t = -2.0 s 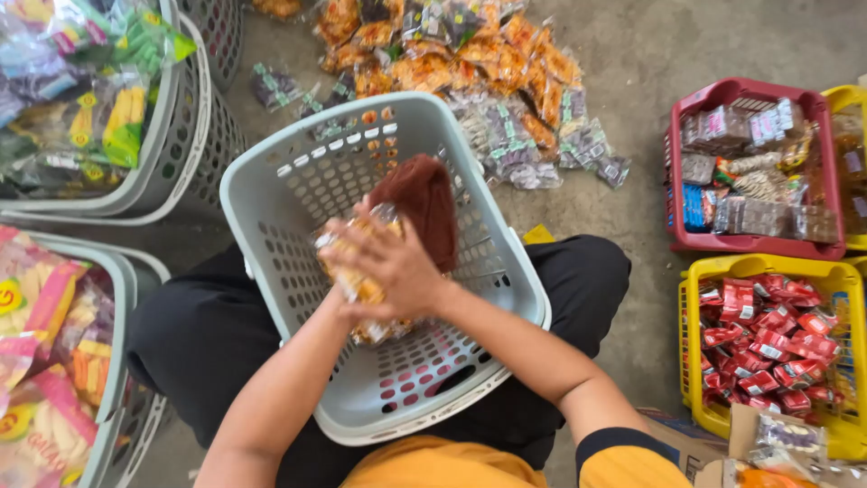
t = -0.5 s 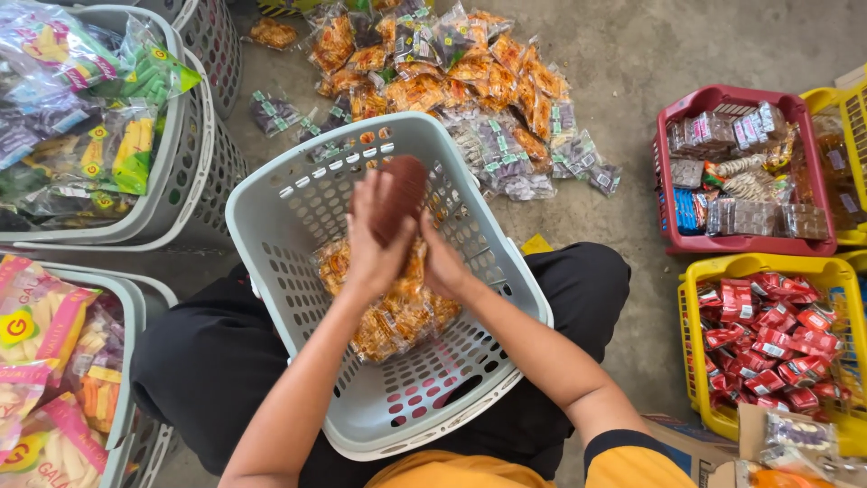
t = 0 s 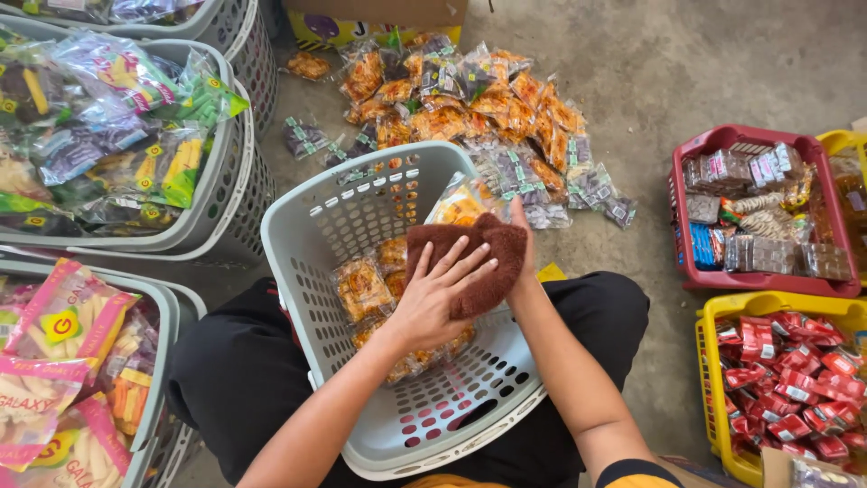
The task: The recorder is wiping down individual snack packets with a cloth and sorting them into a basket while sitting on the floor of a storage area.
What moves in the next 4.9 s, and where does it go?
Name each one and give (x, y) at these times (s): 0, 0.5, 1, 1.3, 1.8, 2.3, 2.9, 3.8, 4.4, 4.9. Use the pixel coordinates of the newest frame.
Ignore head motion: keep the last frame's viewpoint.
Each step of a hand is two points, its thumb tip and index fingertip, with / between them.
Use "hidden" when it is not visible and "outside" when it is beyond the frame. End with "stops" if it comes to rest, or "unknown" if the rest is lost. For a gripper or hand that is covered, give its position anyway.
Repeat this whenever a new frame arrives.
brown cloth: (470, 263) (356, 195) (413, 233) (397, 235) (355, 206) (459, 266) (380, 197) (268, 212) (311, 183) (345, 202)
clear packet of orange snacks: (463, 217) (419, 258) (427, 276) (462, 230) (427, 231) (424, 247) (415, 273) stops
clear packet of orange snacks: hidden hidden hidden hidden hidden hidden hidden hidden (545, 96) (518, 99)
left hand: (475, 319)/(497, 261) (365, 204)/(351, 180) (416, 225)/(402, 219) (356, 213)/(398, 221) (364, 199)/(370, 197) (448, 272)/(452, 269) (373, 192)/(355, 180) (213, 227)/(242, 191) (266, 183)/(285, 168) unknown
right hand: (519, 193)/(469, 187) (416, 260)/(414, 236) (424, 268)/(414, 269) (484, 212)/(475, 205) (443, 256)/(459, 214) (475, 215)/(434, 217) (445, 243)/(405, 245) (461, 227)/(465, 200) (542, 125)/(540, 111) (512, 132)/(508, 110)

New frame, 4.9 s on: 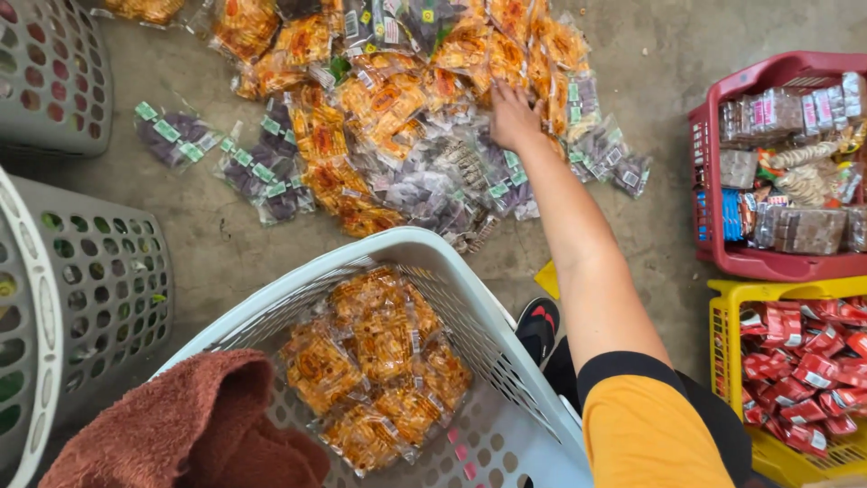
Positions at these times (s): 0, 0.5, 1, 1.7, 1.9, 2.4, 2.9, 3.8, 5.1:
clear packet of orange snacks: (507, 65) (554, 141) outside outside outside outside outside (457, 456) hidden
right hand: (500, 120)/(492, 82) (591, 113)/(623, 61) outside outside outside (627, 485)/outside outside/(500, 442) (538, 466)/(462, 463) outside

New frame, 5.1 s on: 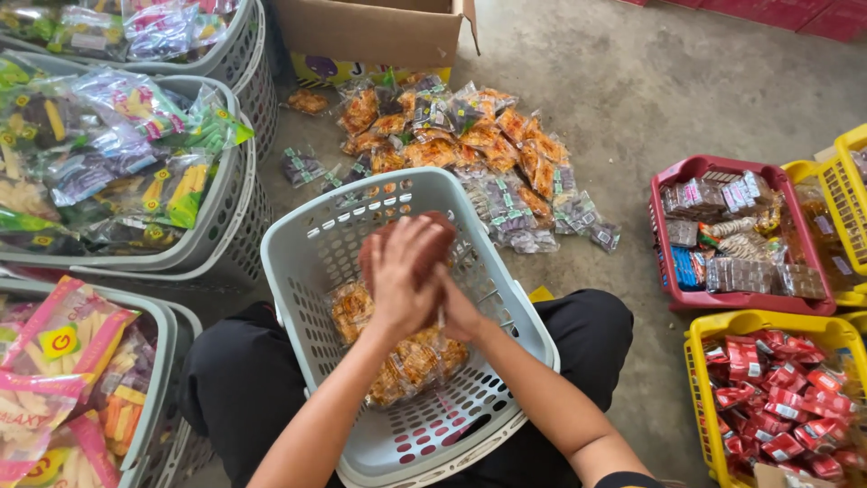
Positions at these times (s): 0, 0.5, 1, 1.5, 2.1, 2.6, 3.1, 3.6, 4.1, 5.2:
brown cloth: (406, 255) (387, 253) (412, 248) (444, 243) (429, 268) (468, 258) (451, 269) (443, 266) (379, 223) (385, 259)
clear packet of orange snacks: hidden (415, 286) (448, 274) (470, 270) (452, 277) (493, 218) (472, 228) (439, 238) (418, 275) (461, 259)
left hand: (441, 266)/(430, 228) (373, 222)/(383, 222) (427, 264)/(420, 235) (449, 273)/(436, 235) (440, 263)/(431, 233) (470, 298)/(482, 258) (468, 309)/(476, 269) (464, 291)/(467, 254) (397, 241)/(385, 214) (367, 239)/(380, 233)
right hand: (433, 263)/(405, 256) (415, 300)/(395, 284) (482, 226)/(425, 230) (511, 224)/(449, 219) (483, 240)/(419, 251) (522, 214)/(474, 210) (514, 230)/(442, 235) (492, 244)/(441, 239) (415, 284)/(413, 275) (476, 241)/(462, 235)

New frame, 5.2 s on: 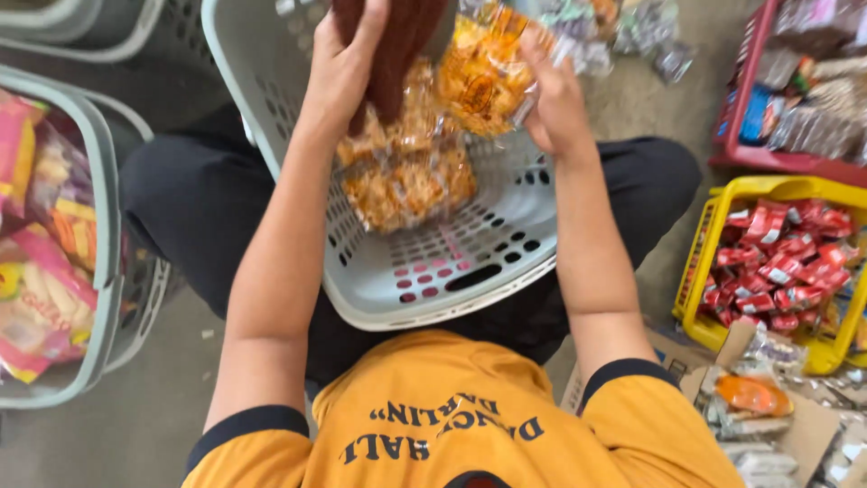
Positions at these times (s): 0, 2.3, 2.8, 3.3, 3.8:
brown cloth: (393, 47) (313, 141) (324, 145) (325, 131) (373, 109)
clear packet of orange snacks: (485, 70) (369, 76) stops
left hand: (368, 5)/outside (399, 133)/(364, 114) (398, 141)/(386, 132) (401, 139)/(379, 117) (378, 113)/(379, 108)

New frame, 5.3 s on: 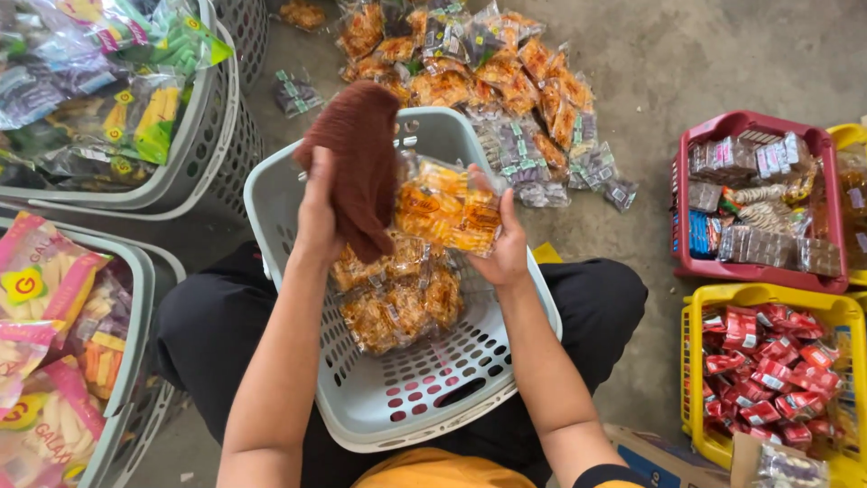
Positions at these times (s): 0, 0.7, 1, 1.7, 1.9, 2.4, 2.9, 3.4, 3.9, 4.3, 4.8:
brown cloth: (355, 163) (393, 190) (400, 193) (351, 166) (431, 197) (439, 197) (427, 175) (430, 201) (438, 207) (423, 203) (363, 207)
clear packet of orange snacks: (447, 206) (439, 225) (442, 229) (460, 189) (460, 193) (462, 204) (464, 216) (448, 195) (435, 177) (458, 198) (408, 187)
left hand: (323, 156)/(349, 140) (412, 194)/(390, 157) (422, 209)/(401, 161) (385, 186)/(363, 152) (437, 239)/(451, 183) (451, 253)/(474, 191) (436, 224)/(448, 163) (465, 253)/(463, 193) (464, 255)/(463, 195) (457, 228)/(430, 178) (379, 173)/(369, 156)
right hand: (510, 191)/(470, 172) (449, 212)/(453, 192) (448, 217)/(453, 198) (483, 196)/(479, 170) (494, 189)/(459, 175) (519, 191)/(452, 178) (470, 209)/(450, 181) (502, 186)/(456, 175) (498, 186)/(452, 179) (495, 188)/(442, 175) (461, 202)/(462, 174)

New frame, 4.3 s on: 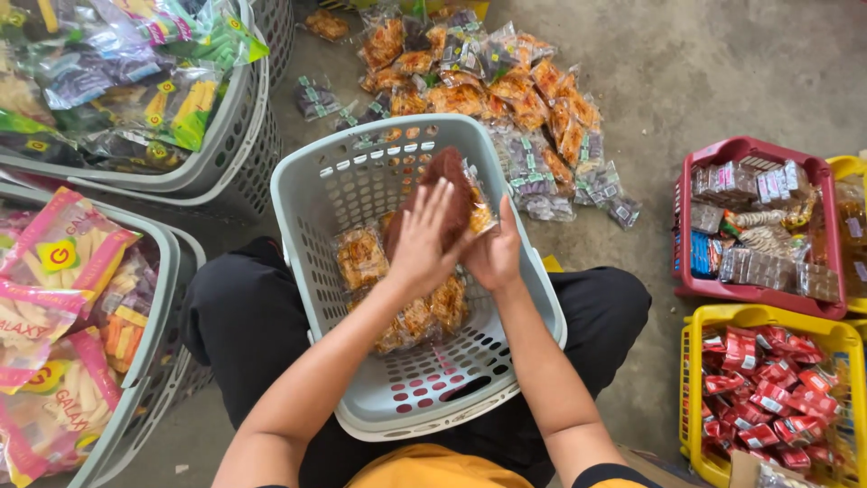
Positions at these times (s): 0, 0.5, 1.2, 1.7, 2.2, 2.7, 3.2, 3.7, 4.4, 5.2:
brown cloth: (438, 206) (380, 207) (404, 184) (420, 188) (436, 194) (422, 181) (421, 152) (448, 193) (450, 208) (395, 233)
clear packet of orange snacks: (473, 203) (425, 190) (459, 206) (452, 219) (475, 214) (474, 212) (476, 197) (476, 223) (445, 170) (453, 225)
left hand: (470, 233)/(446, 182) (398, 174)/(389, 158) (416, 188)/(417, 173) (444, 204)/(429, 164) (449, 206)/(436, 164) (426, 221)/(445, 176) (410, 198)/(419, 157) (447, 257)/(470, 202) (464, 263)/(479, 208) (424, 211)/(415, 189)
right hand: (510, 196)/(458, 180) (475, 207)/(477, 181) (512, 195)/(485, 161) (463, 225)/(451, 188) (517, 200)/(470, 181) (505, 200)/(473, 185) (527, 198)/(485, 176) (521, 193)/(461, 179) (534, 199)/(478, 188) (507, 216)/(455, 194)

